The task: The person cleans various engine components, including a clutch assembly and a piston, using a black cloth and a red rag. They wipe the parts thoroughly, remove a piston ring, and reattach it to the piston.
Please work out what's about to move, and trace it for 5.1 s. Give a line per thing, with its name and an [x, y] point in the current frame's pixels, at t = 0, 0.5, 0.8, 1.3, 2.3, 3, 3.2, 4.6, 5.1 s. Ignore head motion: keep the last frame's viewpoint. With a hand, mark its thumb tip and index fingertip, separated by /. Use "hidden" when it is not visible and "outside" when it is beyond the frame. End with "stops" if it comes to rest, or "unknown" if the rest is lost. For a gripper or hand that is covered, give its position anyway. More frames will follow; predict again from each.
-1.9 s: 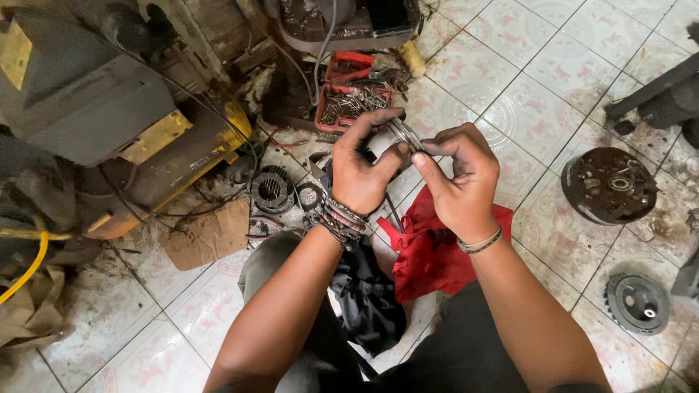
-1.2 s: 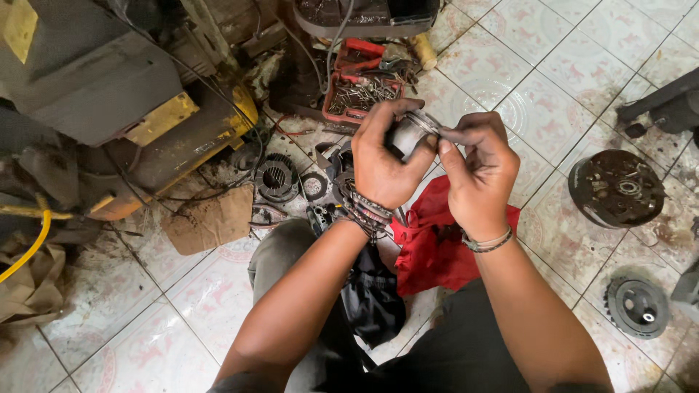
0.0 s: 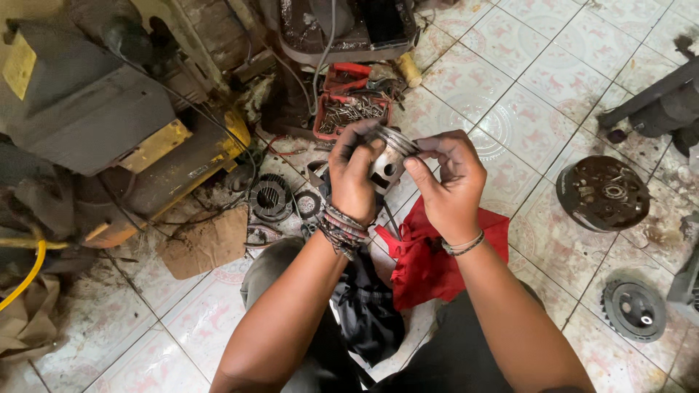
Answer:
silver metal piston: [390, 156] [386, 159] [392, 158] [397, 152] [404, 157] [401, 159] [399, 158] [392, 161] [388, 163]
thin dark piston ring: [398, 142] [396, 143] [405, 148] [412, 145] [417, 148] [414, 148] [413, 149] [400, 144] [399, 146]
left hand: [379, 141]/[381, 121] [367, 142]/[371, 127] [404, 157]/[397, 128] [407, 153]/[401, 116] [415, 157]/[408, 129] [414, 157]/[404, 133] [412, 158]/[403, 134] [370, 139]/[371, 123] [374, 140]/[378, 124]
right hand: [406, 157]/[420, 143] [407, 162]/[421, 149] [424, 155]/[426, 144] [436, 150]/[434, 146] [431, 152]/[436, 142] [430, 153]/[431, 150] [431, 154]/[432, 151] [409, 165]/[423, 153] [407, 165]/[423, 153]

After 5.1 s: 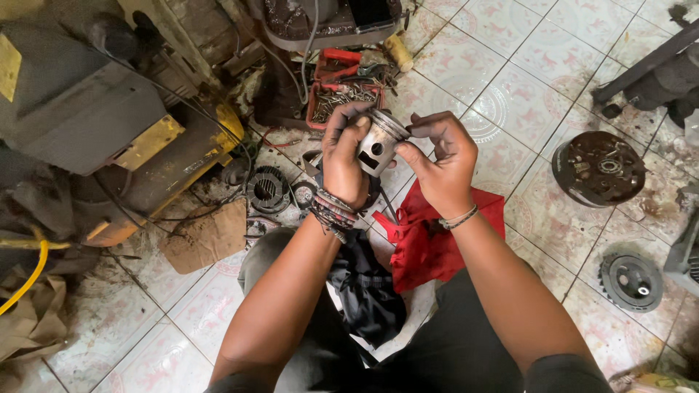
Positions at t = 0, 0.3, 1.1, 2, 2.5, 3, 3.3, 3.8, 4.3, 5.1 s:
silver metal piston: [380, 143] [375, 145] [377, 144] [391, 142] [387, 140] [384, 140] [391, 139] [385, 139] [389, 135] [396, 138]
thin dark piston ring: [390, 126] [387, 128] [390, 126] [404, 132] [400, 128] [398, 127] [405, 128] [398, 129] [402, 125] [409, 132]
left hand: [364, 121]/[369, 105] [359, 122]/[370, 106] [360, 121]/[369, 109] [407, 146]/[402, 121] [401, 136]/[390, 114] [396, 133]/[386, 115] [407, 140]/[391, 103] [408, 143]/[391, 112] [414, 142]/[393, 103] [419, 157]/[401, 113]
right hand: [398, 144]/[414, 132] [396, 151]/[414, 134] [398, 149]/[419, 135] [419, 138]/[420, 131] [419, 129]/[417, 129] [416, 132]/[416, 127] [426, 130]/[425, 129] [420, 137]/[417, 130] [424, 135]/[421, 127] [432, 130]/[428, 127]

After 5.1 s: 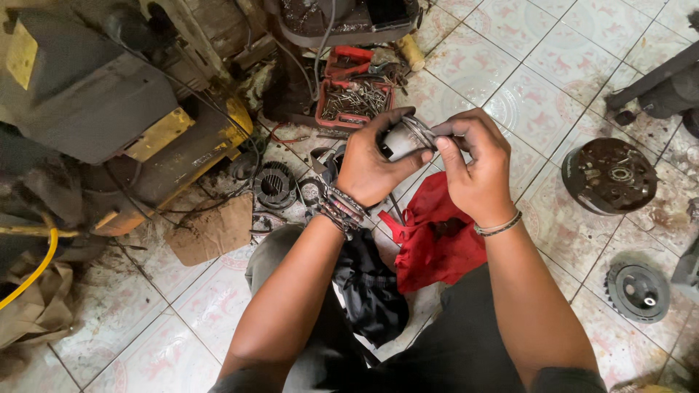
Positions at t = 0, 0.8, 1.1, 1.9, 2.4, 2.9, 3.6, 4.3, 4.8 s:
silver metal piston: [407, 139] [406, 143] [407, 143] [399, 136] [424, 140] [418, 147] [416, 148] [420, 169] [433, 176]
thin dark piston ring: [421, 132] [416, 131] [416, 129] [410, 124] [432, 133] [422, 136] [419, 138] [426, 151] [438, 156]
left hand: [429, 158]/[412, 113] [425, 147]/[403, 97] [406, 129]/[401, 104] [410, 143]/[388, 97] [421, 145]/[419, 102] [407, 144]/[412, 108] [409, 151]/[410, 110] [402, 138]/[422, 130] [419, 137]/[443, 135]
right hand: [444, 131]/[440, 128] [442, 130]/[430, 123] [443, 130]/[431, 124] [436, 134]/[432, 103] [452, 150]/[456, 120] [441, 151]/[445, 123] [431, 164]/[442, 125] [427, 177]/[443, 148] [480, 151]/[465, 160]

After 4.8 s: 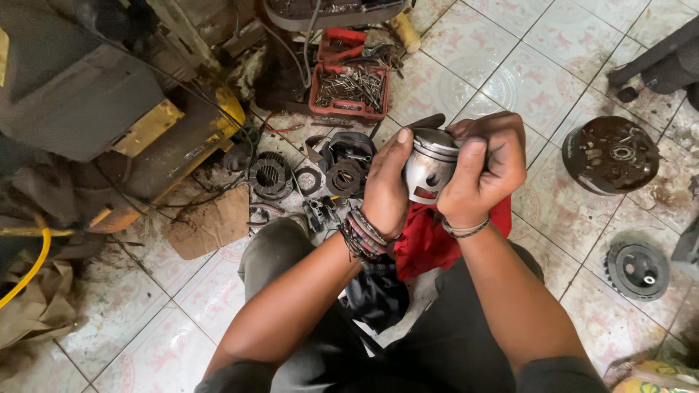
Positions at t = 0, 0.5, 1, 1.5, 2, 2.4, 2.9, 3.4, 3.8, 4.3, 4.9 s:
silver metal piston: [430, 165] [432, 168] [426, 164] [427, 168] [392, 140] [397, 154] [407, 161] [421, 172] [418, 164] [398, 140] [413, 140]
thin dark piston ring: [435, 144] [438, 149] [432, 142] [436, 150] [397, 136] [397, 151] [407, 159] [421, 170] [418, 162] [399, 127] [414, 132]
left hand: [415, 124]/[440, 121] [414, 129]/[428, 127] [417, 127]/[432, 135] [411, 133]/[422, 136] [396, 165]/[386, 104] [380, 163]/[398, 117] [388, 165]/[414, 132] [406, 173]/[426, 145] [392, 157]/[423, 135] [359, 106]/[379, 117] [395, 128]/[405, 101]
right hand: [479, 137]/[463, 147] [494, 121]/[468, 146] [511, 116]/[461, 144] [499, 120]/[461, 152] [429, 119]/[415, 129] [432, 145]/[425, 181] [435, 137]/[435, 172] [433, 132]/[445, 170] [438, 126]/[448, 165] [428, 146]/[430, 107] [438, 148]/[442, 100]

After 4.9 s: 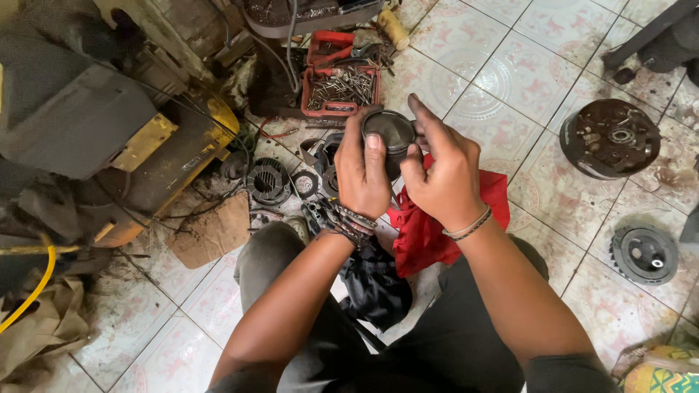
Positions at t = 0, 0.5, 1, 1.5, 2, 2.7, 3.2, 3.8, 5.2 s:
silver metal piston: [389, 140] [386, 137] [387, 136] [387, 137] [381, 128] [390, 134] [391, 131] [400, 130] [395, 154]
thin dark piston ring: [389, 131] [386, 129] [386, 128] [386, 128] [378, 113] [388, 121] [388, 118] [399, 121] [398, 132]
left hand: [369, 129]/[379, 101] [363, 132]/[366, 92] [360, 133]/[369, 105] [359, 132]/[370, 114] [361, 119]/[367, 89] [359, 121]/[379, 94] [369, 127]/[376, 92] [373, 123]/[392, 101] [366, 120]/[420, 138]
right hand: [416, 145]/[414, 98] [418, 146]/[424, 88] [417, 139]/[429, 84] [418, 132]/[438, 84] [382, 148]/[404, 93] [383, 160]/[418, 114] [380, 158]/[417, 95] [385, 153]/[410, 114] [420, 136]/[395, 102]

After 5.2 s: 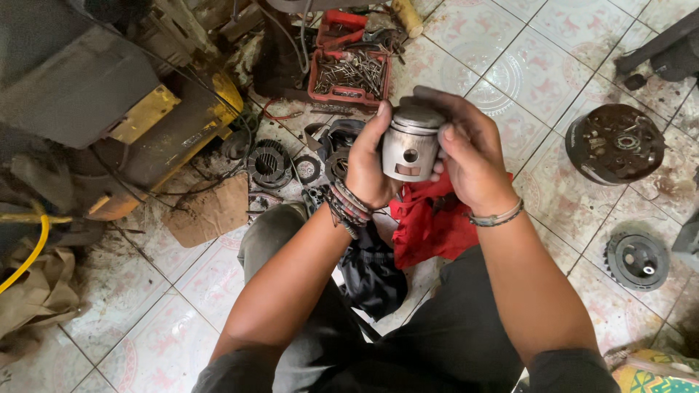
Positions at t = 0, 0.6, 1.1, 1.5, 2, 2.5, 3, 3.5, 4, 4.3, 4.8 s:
silver metal piston: [412, 143] [410, 121] [414, 128] [414, 128] [416, 127] [414, 127] [413, 131] [420, 135] [418, 143] [415, 124] [415, 129]
thin dark piston ring: [417, 120] [412, 116] [416, 124] [416, 124] [418, 122] [417, 122] [415, 119] [425, 116] [428, 126] [438, 121] [438, 130]
left hand: [383, 105]/[437, 127] [424, 134]/[404, 84] [435, 151]/[412, 84] [433, 147]/[414, 90] [436, 144]/[414, 89] [432, 137]/[414, 96] [418, 116]/[414, 98] [401, 105]/[426, 110] [401, 111]/[397, 106] [408, 116]/[405, 98] [399, 112]/[404, 100]
right hand: [444, 125]/[417, 88] [445, 129]/[446, 114] [445, 141]/[436, 117] [441, 141]/[430, 122] [442, 136]/[432, 119] [432, 134]/[430, 106] [447, 134]/[436, 115] [453, 132]/[428, 94] [436, 155]/[427, 104] [428, 155]/[437, 90] [422, 162]/[438, 99]

